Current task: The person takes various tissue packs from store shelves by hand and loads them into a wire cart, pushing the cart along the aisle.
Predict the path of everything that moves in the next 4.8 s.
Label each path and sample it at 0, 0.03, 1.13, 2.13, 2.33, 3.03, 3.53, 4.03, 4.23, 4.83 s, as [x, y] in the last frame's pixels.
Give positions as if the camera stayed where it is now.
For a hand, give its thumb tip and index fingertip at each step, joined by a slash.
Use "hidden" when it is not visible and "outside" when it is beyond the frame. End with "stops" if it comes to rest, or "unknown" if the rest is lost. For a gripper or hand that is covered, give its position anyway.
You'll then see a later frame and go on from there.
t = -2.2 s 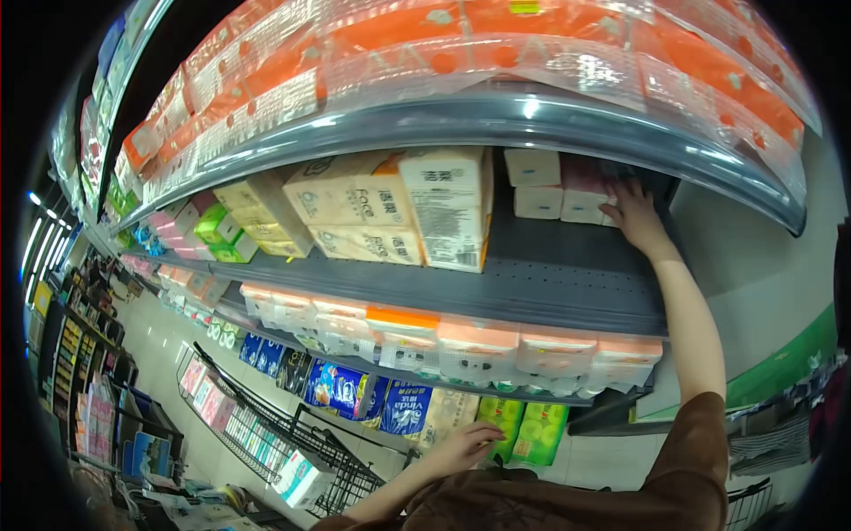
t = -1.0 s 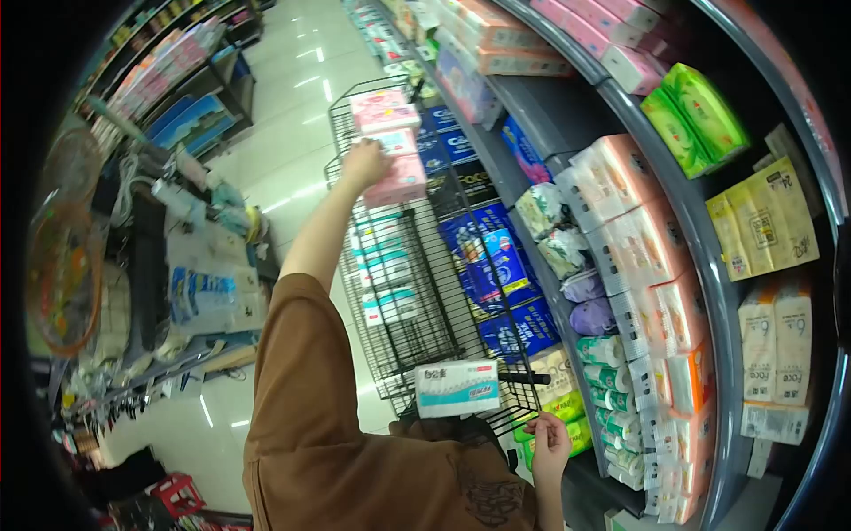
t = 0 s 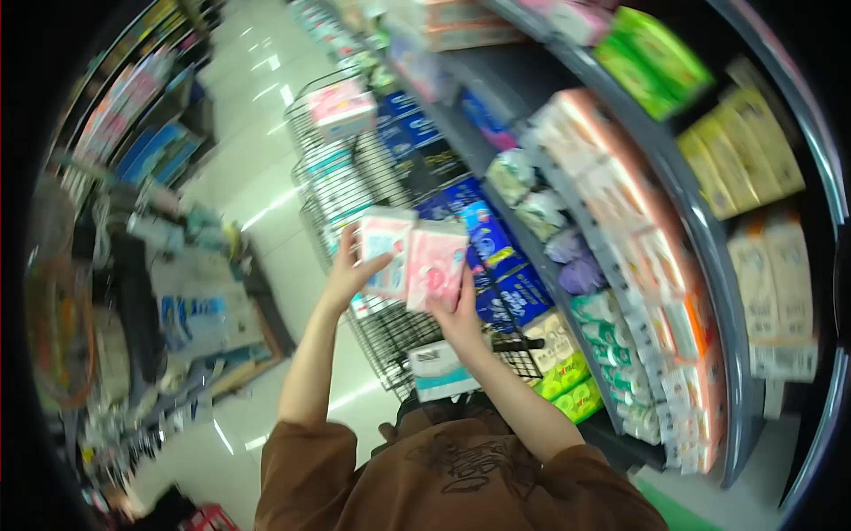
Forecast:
pink tissue pack with heart print: [436, 265] [445, 268] [769, 394] [769, 383] [769, 383] [779, 385] [767, 392] stops
pink tissue pack with blue label: [384, 252] [388, 258] [684, 433] [793, 389] stops
pink and white tissue pack: hidden hidden [791, 433] [775, 409] [776, 407] [767, 438] [763, 423] stops
left hand: [388, 259]/[363, 225] [388, 267]/[362, 231] [680, 464]/[687, 414] [682, 468]/[696, 452] [702, 470]/[717, 459] [762, 425]/[775, 425] [602, 482]/[615, 478] [340, 459]/[340, 453] [309, 473]/[309, 469] [254, 298]/[252, 285]
right hand: [430, 300]/[459, 264] [439, 306]/[472, 267] [764, 422]/[782, 409] [791, 396]/[797, 391] [781, 404]/[792, 400] [757, 453]/[769, 447] [720, 462]/[725, 454] [359, 484]/[354, 473] [325, 460]/[322, 452] [303, 350]/[305, 343]

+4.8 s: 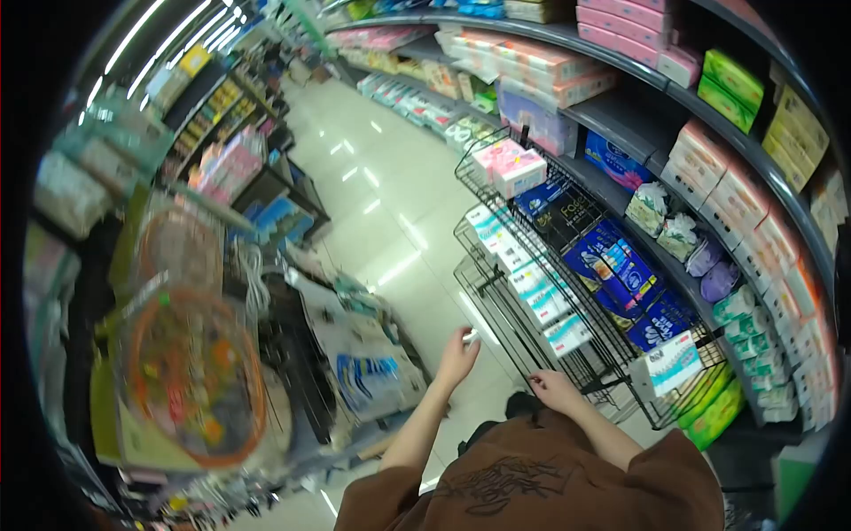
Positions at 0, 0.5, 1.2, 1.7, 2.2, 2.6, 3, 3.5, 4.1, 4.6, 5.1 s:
pink tissue pack with blue label: [519, 173] [523, 165] [523, 173] [540, 178] outside outside hidden hidden hidden hidden hidden
pink tissue pack: [499, 157] [503, 152] [506, 151] [514, 166] [644, 443] outside hidden hidden hidden hidden hidden
left hand: [479, 342]/[471, 331] [515, 184]/[498, 156] [505, 188]/[516, 152] [527, 197]/[519, 174] outside outside unknown
right hand: [535, 384]/[533, 379] [575, 338]/[577, 334] [546, 337]/[549, 334] [576, 422]/[581, 414] outside outside unknown

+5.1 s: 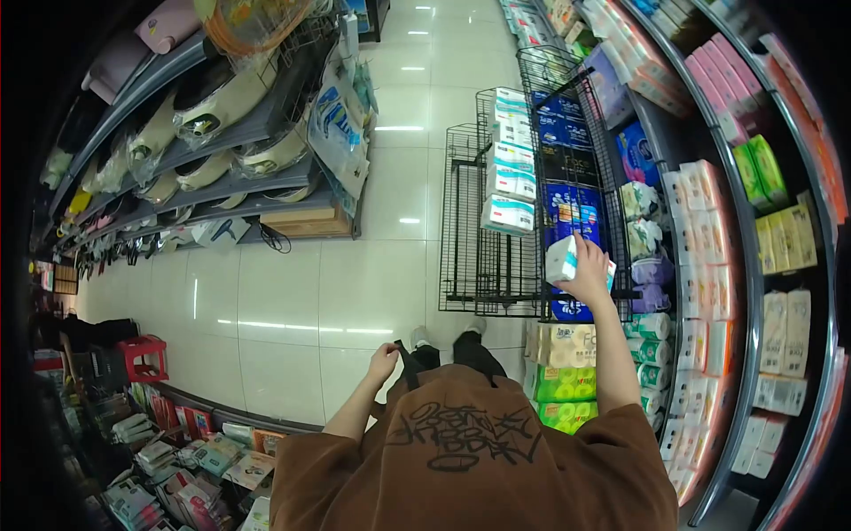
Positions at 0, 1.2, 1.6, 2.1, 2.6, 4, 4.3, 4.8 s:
white and teal tissue pack: [578, 265] [501, 362] [506, 352] [549, 467] [601, 501] [737, 494] hidden hidden
white and teal tissue pack: [508, 215] [515, 221] [483, 261] [584, 379] [627, 460] [748, 475] hidden hidden
left hand: [397, 351]/[397, 347] [504, 230]/[512, 207] [475, 250]/[490, 235] [583, 391]/[599, 362] [630, 468]/[646, 447] [669, 450]/[672, 449] [674, 416]/[678, 416] [588, 212]/[592, 210]
right hand: [562, 282]/[580, 233] [535, 388]/[528, 364] [537, 364]/[529, 349] [569, 488]/[570, 489] [600, 524]/[606, 521] [750, 476]/[758, 481] [754, 491]/[758, 490] [640, 364]/[639, 356]

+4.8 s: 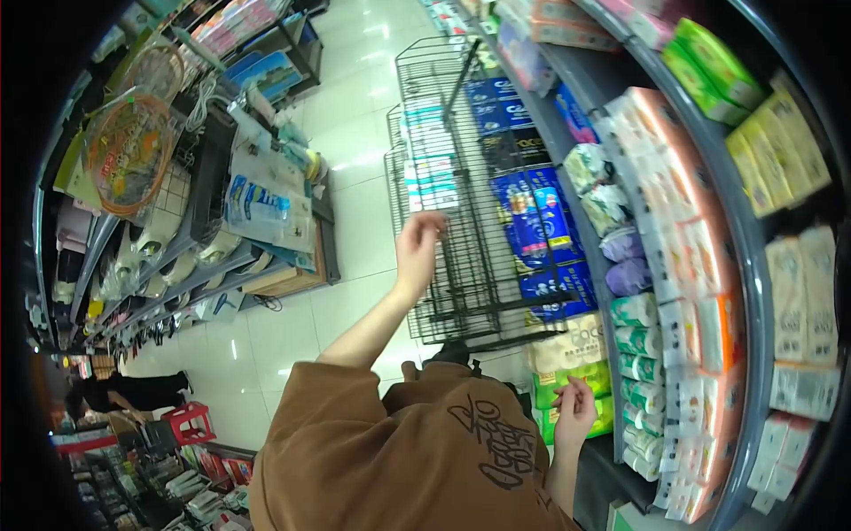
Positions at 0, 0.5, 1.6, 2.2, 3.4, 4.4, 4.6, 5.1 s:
white and teal tissue pack: [432, 196] [436, 198] [447, 223] [499, 280] [658, 407] hidden hidden hidden
white and teal tissue pack: [429, 171] [429, 171] [429, 171] [435, 168] [602, 351] [674, 465] [684, 463] outside
left hand: [436, 229]/[441, 224] [433, 204]/[431, 193] [382, 219]/[398, 207] [429, 183]/[432, 164] [556, 398]/[577, 364] [642, 488]/[667, 434] [655, 486]/[668, 443] outside
right hand: [571, 390]/[572, 379] [543, 431]/[544, 427] [440, 253]/[462, 215] [523, 273]/[516, 277] [638, 448]/[686, 417] unknown

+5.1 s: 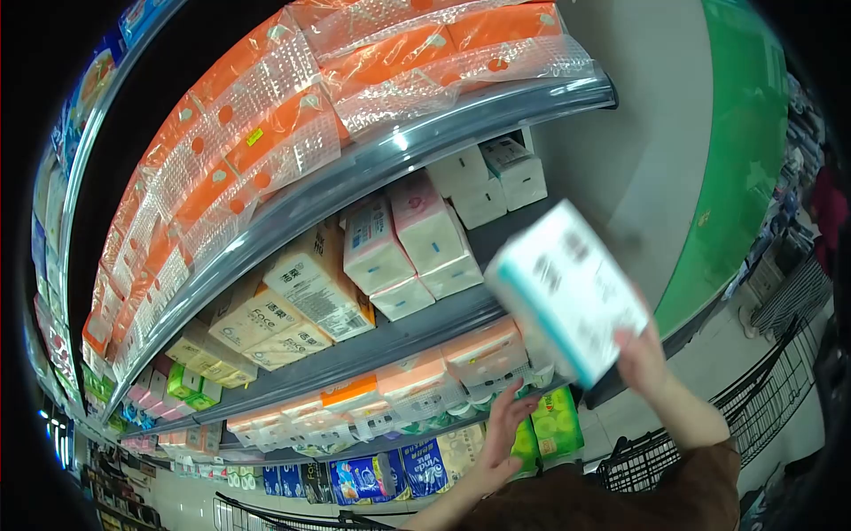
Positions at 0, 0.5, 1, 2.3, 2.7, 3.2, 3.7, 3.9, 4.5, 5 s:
white and teal tissue pack: [569, 292] [507, 155] hidden hidden hidden hidden hidden hidden hidden hidden
left hand: [526, 460]/[507, 387] [472, 469]/[460, 446] outside/[447, 524] outside outside outside outside outside outside outside
right hand: [613, 329]/[609, 277] [511, 146]/[532, 134] [449, 375]/[440, 354] outside outside outside outside outside outside outside

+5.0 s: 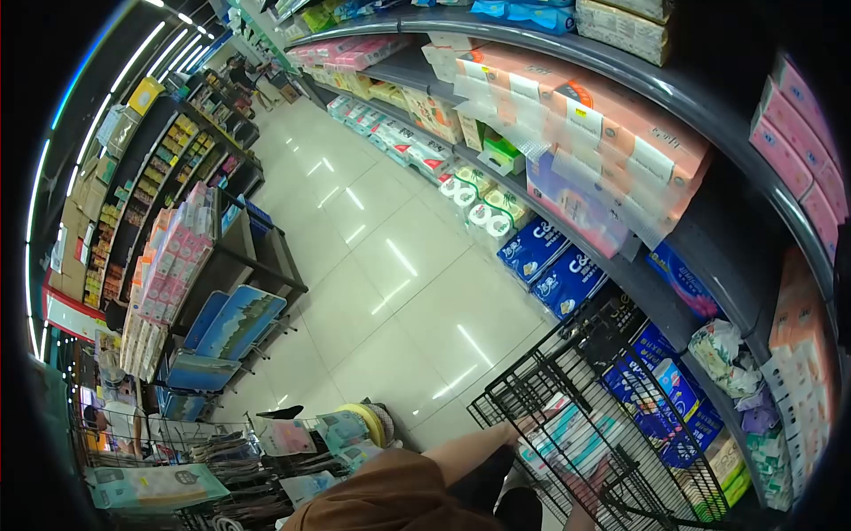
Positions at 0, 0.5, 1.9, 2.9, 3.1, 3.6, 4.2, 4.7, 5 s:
white and teal tissue pack: [582, 454] [580, 530] hidden hidden hidden hidden hidden hidden hidden
white and teal tissue pack: [543, 422] [544, 516] hidden hidden hidden hidden hidden hidden hidden
left hand: [542, 428]/[535, 422] [563, 508]/[564, 514] unknown
right hand: [565, 484]/[590, 469] outside unknown

